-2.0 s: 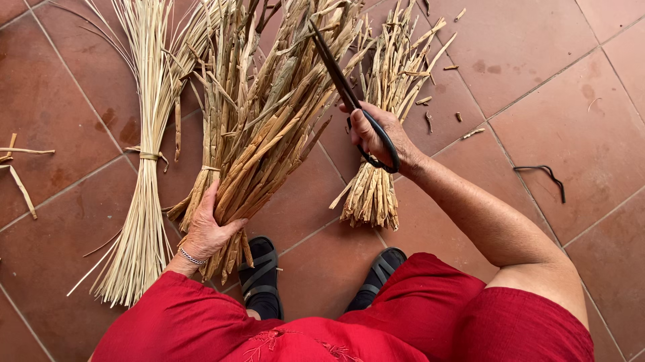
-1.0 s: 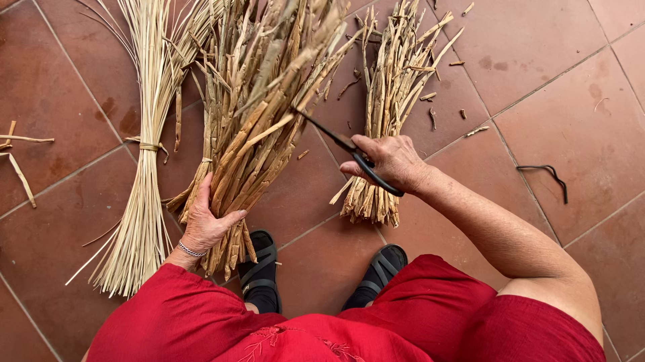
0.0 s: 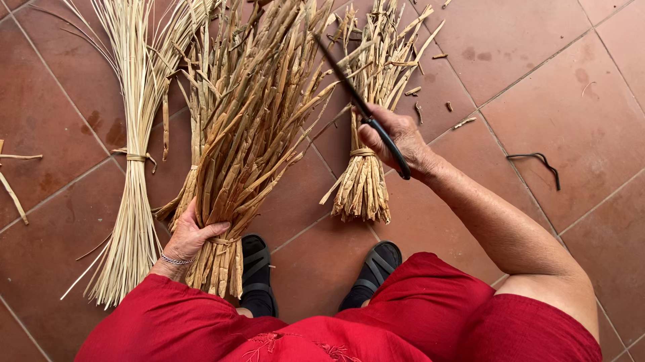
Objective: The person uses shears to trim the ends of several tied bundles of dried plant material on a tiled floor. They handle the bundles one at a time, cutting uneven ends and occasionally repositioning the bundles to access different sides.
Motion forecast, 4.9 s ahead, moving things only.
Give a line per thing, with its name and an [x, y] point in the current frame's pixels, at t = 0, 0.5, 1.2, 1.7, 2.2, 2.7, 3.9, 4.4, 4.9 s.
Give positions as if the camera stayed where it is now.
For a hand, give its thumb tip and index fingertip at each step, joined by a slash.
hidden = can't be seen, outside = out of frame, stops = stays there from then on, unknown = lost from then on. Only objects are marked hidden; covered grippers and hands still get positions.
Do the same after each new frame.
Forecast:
black-handled shears: [366, 113] [341, 134] [351, 125] [350, 132] [358, 120] [372, 110] [364, 109] [367, 116] [404, 58]
large tied bundle of tan stalks: [250, 141] [248, 142] [254, 148] [251, 144] [256, 144] [253, 144] [260, 145] [259, 147] [260, 151]
left hand: [226, 224]/[217, 194] [226, 227]/[216, 194] [231, 231]/[224, 198] [232, 230]/[223, 195] [233, 230]/[226, 198] [232, 229]/[224, 197] [232, 233]/[225, 201] [229, 232]/[221, 197] [223, 238]/[217, 205]
right hand: [361, 130]/[356, 111] [354, 120]/[325, 140] [353, 133]/[338, 128] [348, 140]/[338, 140] [356, 131]/[348, 119] [359, 128]/[366, 99] [354, 136]/[369, 94] [355, 134]/[370, 118] [414, 59]/[390, 72]

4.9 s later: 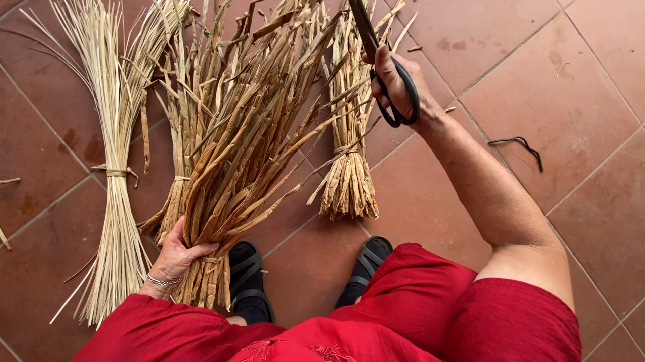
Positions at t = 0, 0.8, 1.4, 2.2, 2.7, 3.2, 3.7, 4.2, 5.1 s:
black-handled shears: [375, 52] [386, 57] [328, 128] [327, 134] [329, 130] [354, 114] [365, 112] [343, 115] [311, 123]
large tied bundle of tan stalks: [244, 156] [247, 155] [248, 155] [248, 160] [249, 161] [255, 157] [236, 151] [220, 149] [242, 150]
left hand: [213, 246]/[205, 214] [215, 241]/[203, 211] [216, 233]/[196, 205] [214, 227]/[197, 201] [221, 231]/[202, 203] [254, 230]/[210, 185] [230, 212]/[201, 172] [216, 225]/[200, 193] [228, 230]/[217, 200]
right hand: [384, 53]/[364, 68] [383, 66]/[370, 71] [328, 162]/[330, 117] [325, 166]/[325, 121] [321, 146]/[323, 126] [350, 126]/[350, 123] [362, 123]/[361, 126] [333, 139]/[338, 101] [306, 147]/[312, 117]

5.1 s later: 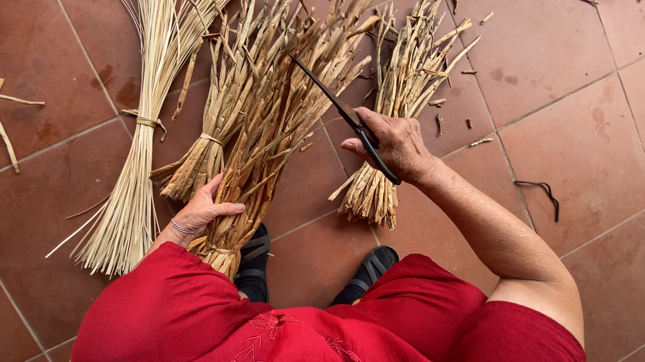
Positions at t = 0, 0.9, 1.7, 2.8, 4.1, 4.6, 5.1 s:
black-handled shears: [356, 123] [365, 108] [363, 112] [392, 87] [421, 77] [385, 104] [340, 139]
large tied bundle of tan stalks: [274, 131] [275, 135] [278, 134] [258, 130] [240, 123] [210, 116] [225, 124]
left hand: [240, 206]/[234, 173] [238, 209]/[234, 176] [238, 212]/[236, 178] [225, 213]/[227, 186] [209, 204]/[216, 187] [193, 201]/[204, 183] [209, 191]/[219, 175]
right hand: [345, 145]/[358, 117] [352, 129]/[369, 98] [350, 133]/[361, 105] [374, 110]/[401, 87] [414, 82]/[411, 95] [377, 109]/[376, 112] [338, 172]/[343, 125]

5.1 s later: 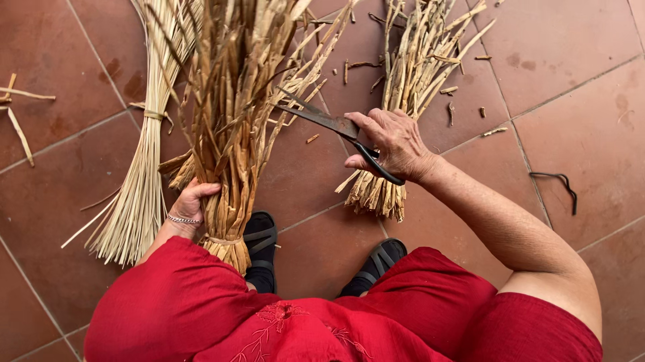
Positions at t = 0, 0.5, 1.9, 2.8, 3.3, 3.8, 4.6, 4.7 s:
black-handled shears: [348, 130] [329, 135] [326, 161] [349, 125] [355, 128] [355, 149] [426, 138] [420, 144]
large tied bundle of tan stalks: [232, 116] [243, 113] [239, 119] [231, 121] [242, 116] [273, 128] [207, 107] [237, 112]
left hand: [218, 183]/[227, 167] [231, 179]/[239, 167] [224, 156]/[242, 155] [211, 159]/[232, 153] [221, 164]/[231, 156] [242, 169]/[248, 164] [187, 118]/[168, 98] [205, 137]/[167, 108]
right hand: [346, 164]/[351, 115] [327, 167]/[330, 120] [329, 187]/[330, 149] [337, 149]/[347, 115] [348, 144]/[356, 121] [349, 166]/[356, 145] [407, 148]/[427, 139] [401, 157]/[423, 148]

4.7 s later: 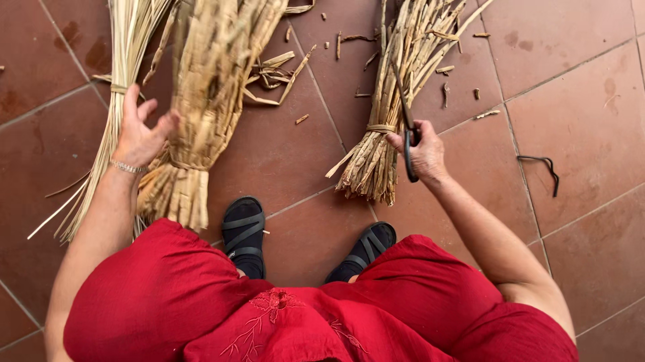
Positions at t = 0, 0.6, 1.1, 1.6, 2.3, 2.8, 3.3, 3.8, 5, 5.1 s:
black-handled shears: [408, 123] [385, 136] [418, 137] [476, 165] [463, 194] [441, 189] [457, 165] [450, 175] [453, 200] [455, 204]
large tied bundle of tan stalks: [214, 85] [241, 86] [192, 49] [453, 13] [506, 195] stops
tan stalk bundle with white tie: [159, 143] [159, 143] [141, 62] [291, 106] [452, 154] stops
tan stalk bundle with brown tie: [401, 72] [405, 85] [451, 93] [552, 138] [548, 157] [447, 94] [456, 115] [423, 98] [351, 103] [345, 103]
left hand: [179, 113]/[133, 79] [227, 185]/[177, 125] [182, 141]/[128, 68] [334, 68]/outside [428, 141]/[425, 118] [405, 135]/[404, 101] [402, 161]/[404, 123] [375, 142]/[379, 117] [346, 107]/[347, 102] [340, 106]/[345, 106]
right hand: [390, 137]/[411, 127] [360, 153]/[396, 138] [398, 150]/[424, 138] [453, 174]/[486, 171] [440, 199]/[477, 197] [425, 200]/[444, 173] [475, 184]/[443, 150] [454, 193]/[431, 165] [467, 215]/[441, 188] [470, 220]/[444, 192]

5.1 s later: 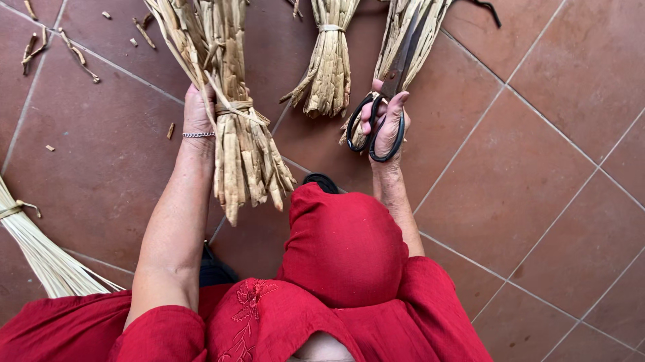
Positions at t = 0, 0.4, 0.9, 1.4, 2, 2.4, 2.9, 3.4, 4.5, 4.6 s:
black-handled shears: [389, 88] [367, 86] [351, 93] [297, 127] [301, 143] [304, 151] [277, 171] [394, 111] [417, 103] [414, 99]
large tied bundle of tan stalks: [415, 40] [415, 40] [415, 40] [415, 40] [415, 40] [415, 40] [415, 40] [415, 40] [405, 59] [399, 58]
tan stalk bundle with white tie: [331, 32] [331, 32] [331, 32] [331, 32] [331, 32] [331, 32] [331, 32] [331, 32] [290, 34] [281, 36]
tan stalk bundle with brown tie: [217, 60] [224, 69] [216, 95] [234, 86] [228, 95] [228, 98] [205, 96] [183, 77] stops
left hand: [213, 67]/[223, 63] [215, 65]/[223, 61] [187, 55]/[229, 61] [193, 59]/[233, 49] [227, 86]/[224, 79] [227, 89]/[222, 81] [196, 98]/[197, 89] [166, 105]/[116, 91] [290, 97]/[288, 81] [284, 98]/[281, 82]
right hand: [408, 96]/[375, 83] [375, 98]/[355, 81] [355, 107]/[339, 90] [273, 156]/[287, 119] [277, 169]/[291, 139] [276, 176]/[291, 146] [259, 186]/[267, 163] [368, 116]/[397, 105] [396, 101]/[413, 92] [392, 99]/[408, 90]

